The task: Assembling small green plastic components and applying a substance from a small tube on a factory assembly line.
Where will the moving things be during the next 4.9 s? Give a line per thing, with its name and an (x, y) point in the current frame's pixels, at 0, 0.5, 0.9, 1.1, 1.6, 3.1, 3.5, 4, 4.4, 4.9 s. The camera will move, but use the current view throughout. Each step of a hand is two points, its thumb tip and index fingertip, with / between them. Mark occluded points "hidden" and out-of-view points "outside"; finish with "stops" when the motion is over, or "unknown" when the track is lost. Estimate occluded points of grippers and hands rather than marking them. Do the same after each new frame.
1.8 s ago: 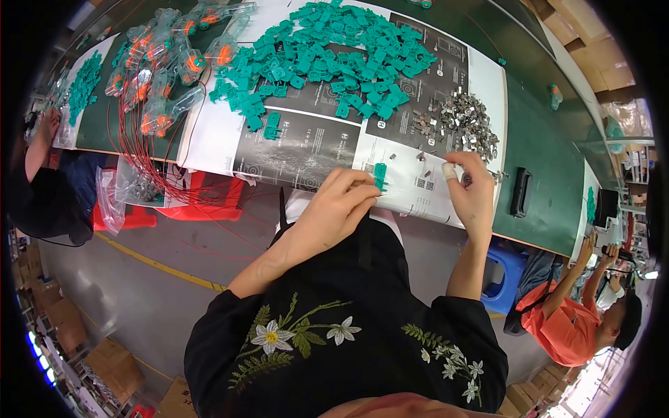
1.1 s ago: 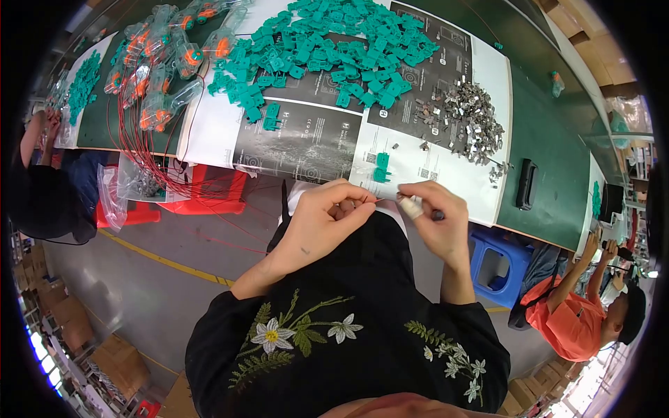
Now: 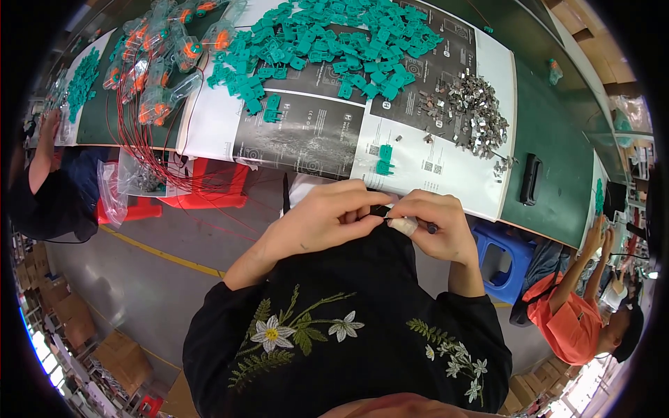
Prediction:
small dark-handled screwdriver: (430, 227) (423, 239) (415, 213) (411, 200) (406, 198) (416, 180) (410, 179) (405, 179) (399, 176) (430, 150)
thin red wire: (238, 223) (238, 220) (239, 219) (239, 215) (235, 214) (231, 217) (227, 219) (220, 239) (217, 235) (218, 242)
small metal contact clip: (386, 216) (388, 205) (389, 186) (388, 174) (387, 171) hidden hidden hidden hidden hidden
left hand: (376, 221)/(381, 211) (383, 212)/(381, 207) (381, 194)/(380, 187) (381, 178)/(381, 170) (380, 173)/(382, 166) (389, 178)/(391, 172) (390, 178)/(391, 172) (389, 179)/(391, 175) (387, 179)/(390, 175) (379, 173)/(382, 166)
right hand: (392, 223)/(392, 213) (401, 223)/(397, 206) (407, 206)/(397, 182) (407, 196)/(396, 173) (403, 193)/(394, 176) (471, 166)/(449, 197) (459, 156)/(442, 192) (439, 170)/(440, 196) (427, 164)/(432, 190) (414, 142)/(409, 135)

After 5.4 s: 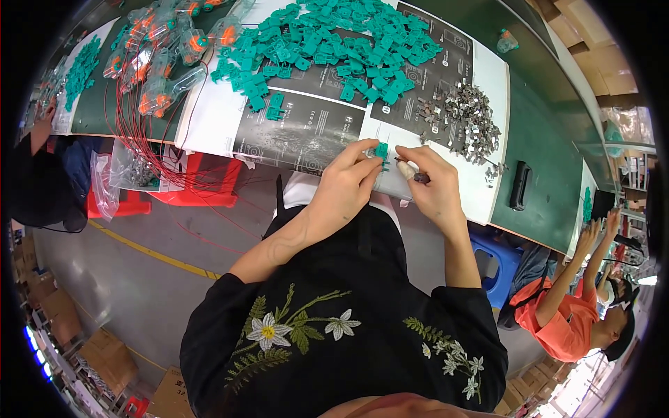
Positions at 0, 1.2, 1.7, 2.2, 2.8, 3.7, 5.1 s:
small dark-handled screwdriver: (421, 178) (411, 186) (405, 188) (407, 184) (403, 184) (406, 184) (398, 190)
green plastic hinged housing: (380, 154) (385, 156) (380, 157) (380, 156) (380, 157) (382, 158) (382, 169)
thin red wire: (214, 240) (205, 241) (202, 239) (200, 239) (199, 237) (194, 227) (191, 225)
small metal contact clip: (397, 159) (386, 169) hidden hidden hidden hidden hidden
left hand: (375, 170)/(379, 160) (380, 176)/(387, 164) (377, 174)/(381, 166) (378, 172)/(378, 160) (378, 172)/(379, 158) (380, 171)/(380, 157) (369, 195)/(382, 178)
right hand: (402, 167)/(400, 154) (403, 182)/(393, 169) (405, 183)/(393, 168) (405, 181)/(394, 163) (404, 181)/(393, 162) (404, 182)/(398, 166) (375, 223)/(393, 234)

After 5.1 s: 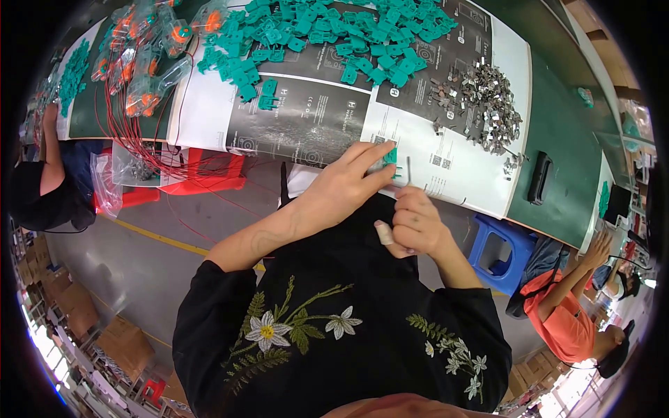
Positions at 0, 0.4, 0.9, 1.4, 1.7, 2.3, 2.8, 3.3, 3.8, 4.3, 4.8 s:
small dark-handled screwdriver: (409, 182) (410, 179) (413, 175) (413, 171) (414, 169) (405, 166) (439, 172) (420, 192) (421, 197) (431, 197) (416, 179)
green plastic hinged housing: (391, 159) (391, 161) (392, 161) (392, 158) (392, 160) (391, 160) (391, 160) (389, 164) (382, 167) (382, 177) (379, 178)
thin red wire: (188, 228) (184, 215) (182, 224) (181, 217) (177, 227) (183, 219) (180, 235) (180, 258) (181, 264) (191, 248) (183, 253)
left hand: (377, 187)/(390, 169) (369, 189)/(388, 171) (372, 186)/(385, 170) (371, 187)/(385, 169) (375, 186)/(387, 170) (380, 184)/(387, 174) (380, 182)/(387, 169) (381, 185)/(384, 170) (373, 182)/(370, 175) (368, 192)/(373, 187) (366, 196)/(380, 182)
right hand: (383, 218)/(402, 231) (364, 214)/(383, 229) (457, 187)/(450, 200) (429, 171)/(429, 195) (468, 142)/(455, 175) (457, 139)/(451, 178) (494, 139)/(480, 169) (398, 179)/(396, 177) (395, 177)/(392, 174) (397, 180)/(389, 183) (387, 171)/(376, 183)

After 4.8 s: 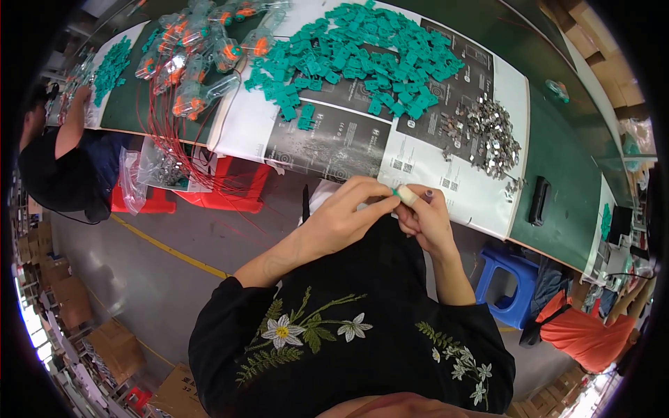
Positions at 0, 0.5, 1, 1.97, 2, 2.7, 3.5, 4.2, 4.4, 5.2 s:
small dark-handled screwdriver: (428, 196) (421, 263) (541, 207) (488, 50) (494, 51) (467, 203) (377, 202) (440, 217) (428, 227) (416, 186)
green plastic hinged housing: (396, 193) (396, 251) (555, 188) hidden hidden hidden hidden hidden hidden hidden
thin red wire: (230, 225) (358, 225) (447, 225) (473, 3) stops
thin red wire: hidden hidden hidden hidden hidden (355, 208) (311, 244) (240, 253) (242, 251) (246, 248)
clear toy gun with orange parts: hidden hidden (228, 53) (447, 19) (451, 30) hidden hidden hidden hidden hidden
left hand: (385, 208)/(397, 195) (381, 249)/(388, 238) (242, 47)/(215, 52) (430, 17)/outside (432, 33)/(430, 2) (335, 103)/(348, 88) (388, 181)/(392, 167) (399, 204)/(400, 197) (389, 200)/(392, 196) (377, 207)/(384, 206)
right hand: (403, 189)/(393, 200) (391, 257)/(390, 248) (565, 194)/(554, 193) (486, 22)/(470, 27) (496, 18)/(478, 19) (507, 149)/(489, 143) (352, 200)/(344, 205) (404, 195)/(408, 191) (402, 199)/(406, 193) (398, 177)/(401, 165)

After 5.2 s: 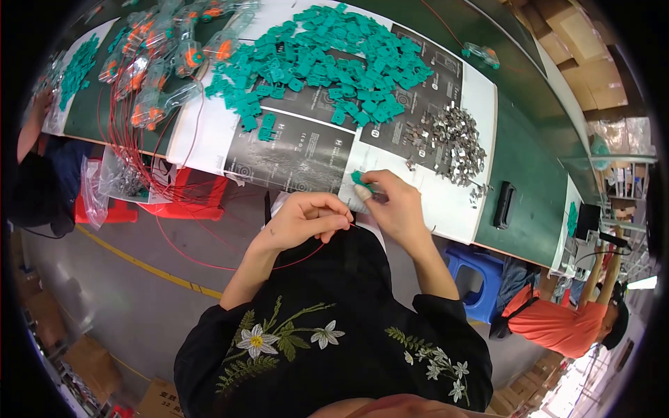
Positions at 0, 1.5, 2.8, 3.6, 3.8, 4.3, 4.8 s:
small dark-handled screwdriver: (379, 196) (402, 235) (392, 210) (386, 225) (379, 219) stops
thin red wire: (209, 266) (188, 278) (169, 274) (182, 267) (187, 250) (182, 247) (177, 244)
small metal contact clip: hidden (372, 208) (357, 193) (366, 197) hidden hidden hidden
left hand: (340, 220)/(348, 219) (364, 214)/(364, 207) (350, 199)/(346, 196) (357, 203)/(357, 196) (357, 195)/(358, 188) stops
right hand: (361, 188)/(364, 175) (378, 215)/(382, 208) (375, 205)/(375, 191) (379, 220)/(373, 199) (375, 210)/(371, 195) (376, 215)/(367, 198) (373, 212)/(372, 203)

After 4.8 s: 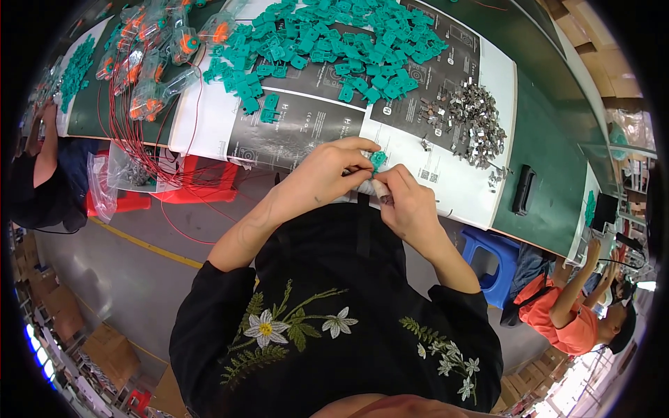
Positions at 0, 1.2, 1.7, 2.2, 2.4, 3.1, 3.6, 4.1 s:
small dark-handled screwdriver: (388, 200) (394, 200) (398, 194) (403, 185) (398, 182) (395, 180) stops
left hand: (367, 176)/(369, 170) (378, 190)/(381, 182) (378, 188)/(381, 181) (377, 183)/(379, 179) stops
right hand: (386, 193)/(384, 184) (363, 225)/(377, 243) (350, 225)/(360, 236) (460, 189)/(439, 213) (467, 166)/(435, 200) (456, 157)/(434, 196) (459, 161)/(434, 201) (452, 153)/(429, 190)

